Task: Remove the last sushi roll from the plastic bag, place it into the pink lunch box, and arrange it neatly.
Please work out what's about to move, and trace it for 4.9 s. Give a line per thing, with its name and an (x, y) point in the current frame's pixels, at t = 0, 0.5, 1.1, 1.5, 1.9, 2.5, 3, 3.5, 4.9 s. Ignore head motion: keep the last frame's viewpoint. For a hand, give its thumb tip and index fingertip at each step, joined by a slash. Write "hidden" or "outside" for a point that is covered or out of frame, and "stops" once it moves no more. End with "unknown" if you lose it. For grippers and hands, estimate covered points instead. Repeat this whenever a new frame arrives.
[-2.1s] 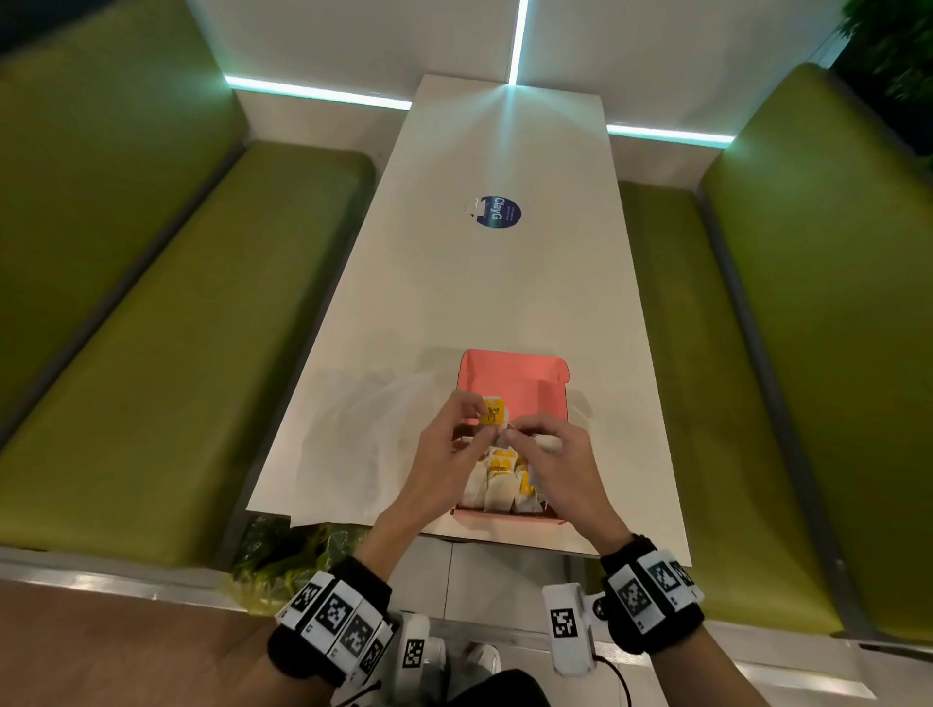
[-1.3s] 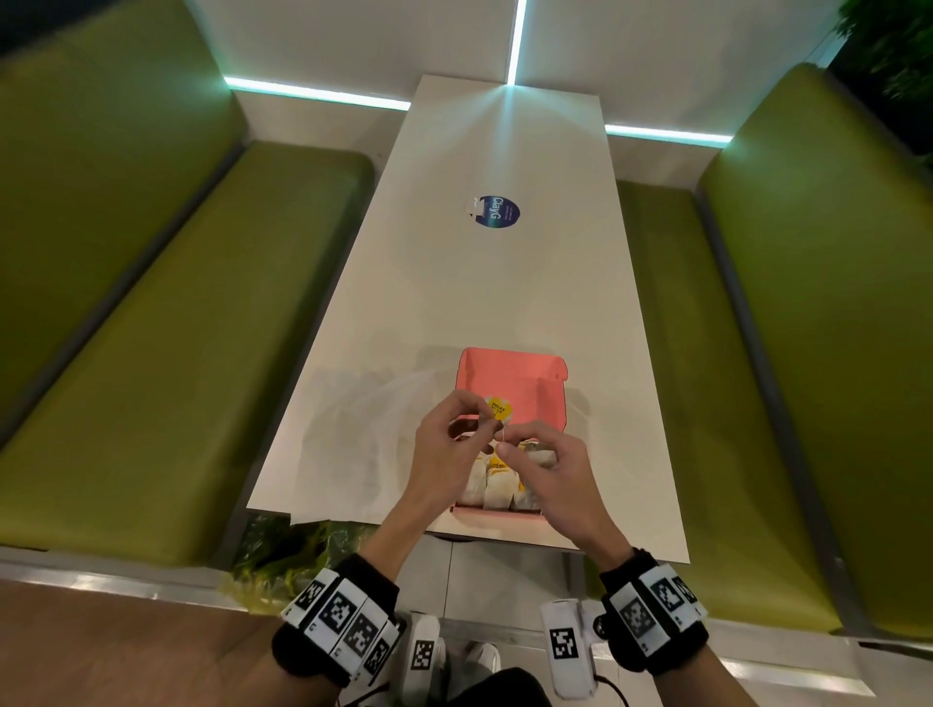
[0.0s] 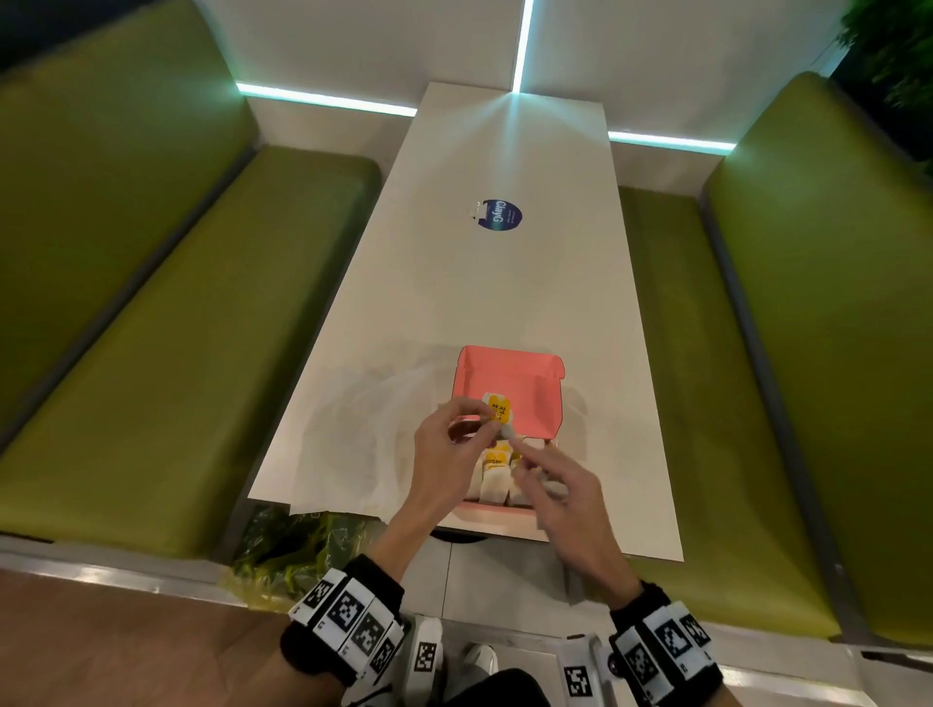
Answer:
white roll with yellow label: (499, 413) (509, 446) (542, 451) (544, 481) (549, 482) (545, 482) (546, 492) stops
white roll with yellow label: hidden hidden hidden hidden hidden hidden hidden (540, 449) (512, 420)
left hand: (495, 425)/(492, 418) (516, 458)/(514, 436) (519, 486)/(514, 465) (521, 516)/(520, 490) (539, 531)/(547, 483) (537, 531)/(545, 487) (540, 485)/(542, 467) (552, 460)/(552, 418) (506, 444)/(505, 429)
right hand: (517, 467)/(507, 436) (509, 440)/(512, 442) (537, 449)/(542, 452) (539, 477)/(546, 477) (552, 483)/(561, 491) (546, 486)/(550, 491) (583, 422)/(551, 445) (576, 399)/(523, 420) (513, 435)/(515, 432)

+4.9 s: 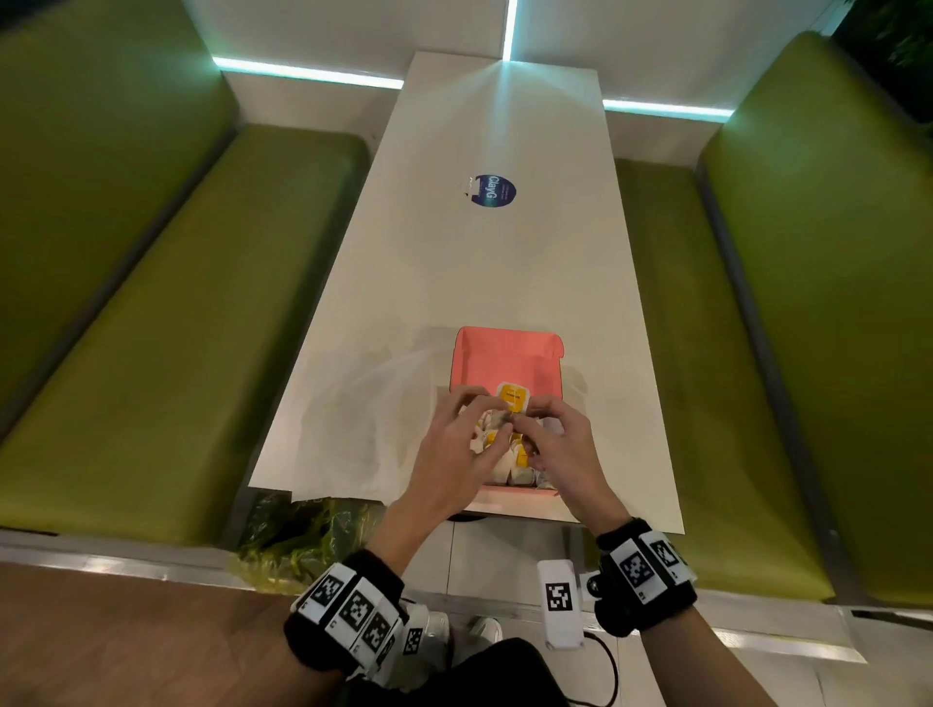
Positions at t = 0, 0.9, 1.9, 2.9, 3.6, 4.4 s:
white roll with yellow label: (512, 401) (521, 399) (519, 417) (467, 451) (468, 446) hidden
left hand: (507, 425)/(505, 410) (504, 433)/(509, 426) (510, 406)/(516, 410) (462, 467)/(458, 464) (453, 463)/(459, 448) (522, 433)/(526, 405)
right hand: (514, 415)/(515, 412) (522, 413)/(525, 409) (519, 422)/(515, 415) (474, 468)/(474, 471) (474, 468)/(464, 455) (546, 374)/(505, 383)

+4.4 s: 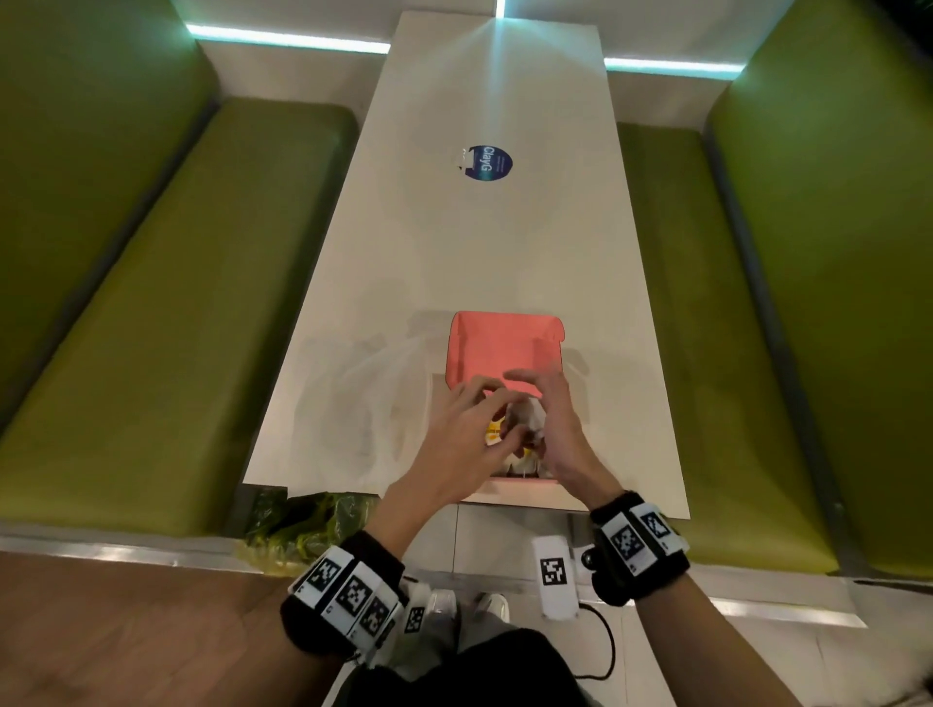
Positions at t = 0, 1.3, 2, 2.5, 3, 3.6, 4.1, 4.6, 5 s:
white roll with yellow label: (528, 415) (504, 413) (491, 425) (506, 377) (514, 421) (511, 411) (507, 420) (523, 455) (524, 451)
left hand: (521, 425)/(525, 396) (501, 402)/(496, 403) (472, 417)/(486, 416) (498, 391)/(504, 367) (498, 434)/(514, 425) (496, 430)/(518, 410) (488, 436)/(482, 422) (504, 477)/(509, 463) (529, 496)/(534, 470)
right hand: (546, 363)/(502, 373) (520, 396)/(514, 390) (532, 403)/(523, 421) (517, 401)/(504, 417) (526, 405)/(531, 423) (557, 390)/(550, 375) (517, 413)/(518, 414) (525, 441)/(524, 444) (533, 433)/(530, 429)

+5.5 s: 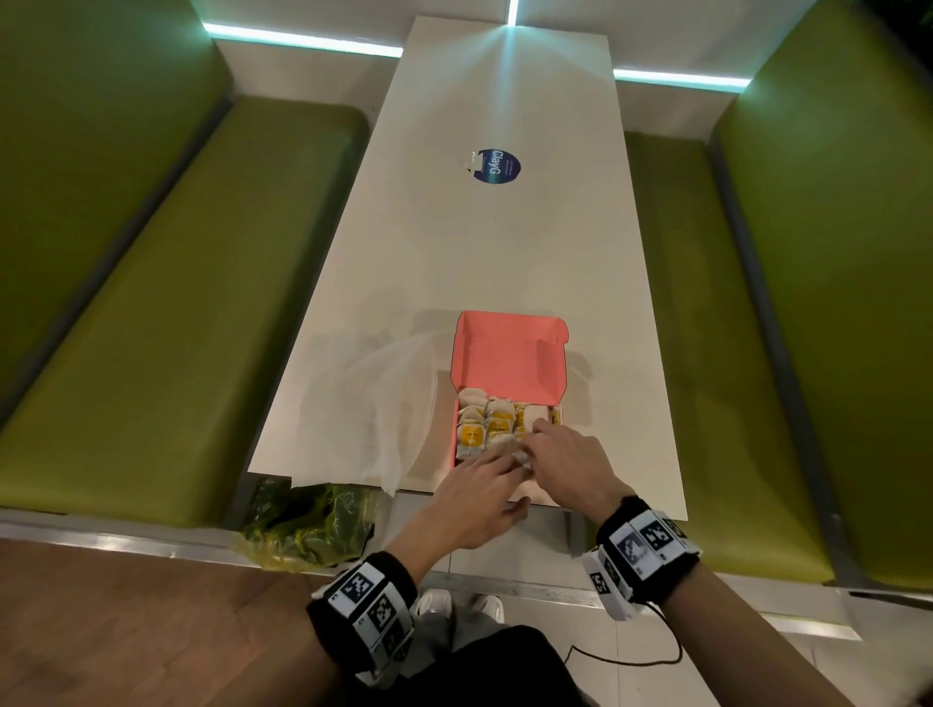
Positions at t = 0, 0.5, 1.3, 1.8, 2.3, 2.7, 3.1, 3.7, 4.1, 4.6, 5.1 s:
white roll with yellow label: hidden (562, 428) (538, 409) (518, 397) (527, 412) (516, 398) (514, 402) (502, 399) (500, 403) (502, 399) (505, 394)
left hand: (531, 495)/(537, 464) (532, 472)/(534, 453) (523, 406)/(531, 406) (503, 398)/(505, 398) (519, 412)/(518, 415) (498, 396)/(506, 396) (485, 381)/(491, 372) (495, 383)/(492, 377) (492, 396)/(497, 389) (491, 398)/(497, 399) (501, 406)/(499, 399)
right hand: (531, 449)/(524, 448) (567, 392)/(545, 409) (560, 379)/(535, 369) (527, 402)/(525, 386) (529, 404)/(532, 366) (511, 407)/(514, 393) (524, 409)/(523, 394) (515, 405)/(513, 402) (534, 409)/(531, 399) (525, 428)/(512, 429) (524, 426)/(516, 418)

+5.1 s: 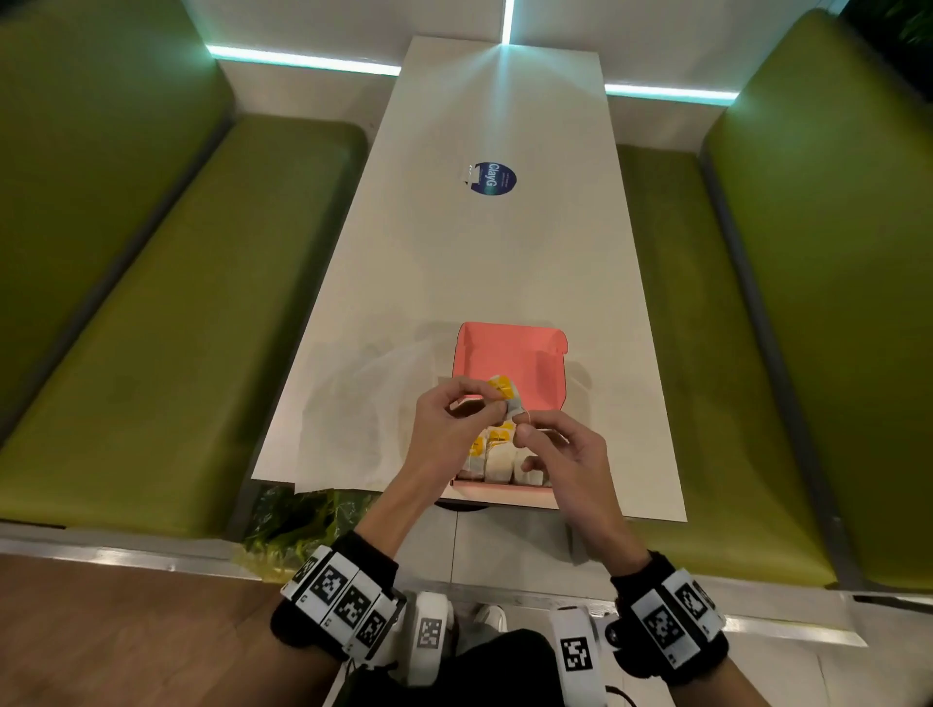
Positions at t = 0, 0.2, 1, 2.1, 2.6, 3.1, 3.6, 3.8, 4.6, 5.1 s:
pink lunch box: (509, 408) (509, 408) (509, 408) (509, 408) (509, 408) (509, 408) (511, 408) (510, 408) (509, 318) (500, 297)
white roll with yellow label: (555, 467) (555, 467) (555, 467) (555, 467) (555, 467) (555, 467) (553, 463) (552, 463) (544, 360) (535, 337)
white roll with yellow label: (475, 456) (475, 456) (475, 456) (475, 456) (475, 456) (475, 456) (474, 446) (473, 446) (476, 348) (468, 325)
white roll with yellow label: (528, 466) (528, 466) (528, 466) (528, 466) (528, 466) (528, 466) (528, 460) (529, 461) (523, 361) (513, 338)
white roll with yellow label: (504, 396) (504, 397) (517, 420) (520, 421) (541, 421) (551, 426) (546, 428) (547, 429) (543, 335) (533, 313)
left hand: (500, 408)/(498, 401) (501, 407)/(496, 404) (515, 422)/(498, 412) (524, 426)/(516, 415) (498, 453)/(491, 425) (484, 452)/(469, 410) (482, 448)/(472, 409) (479, 468)/(468, 420) (488, 366)/(455, 331) (485, 340)/(452, 310)
right hand: (523, 427)/(515, 419) (510, 439)/(508, 420) (528, 413)/(529, 383) (542, 424)/(522, 413) (536, 424)/(525, 416) (554, 428)/(555, 410) (514, 475)/(554, 423) (514, 481)/(562, 426) (506, 374)/(562, 327) (497, 349)/(531, 314)

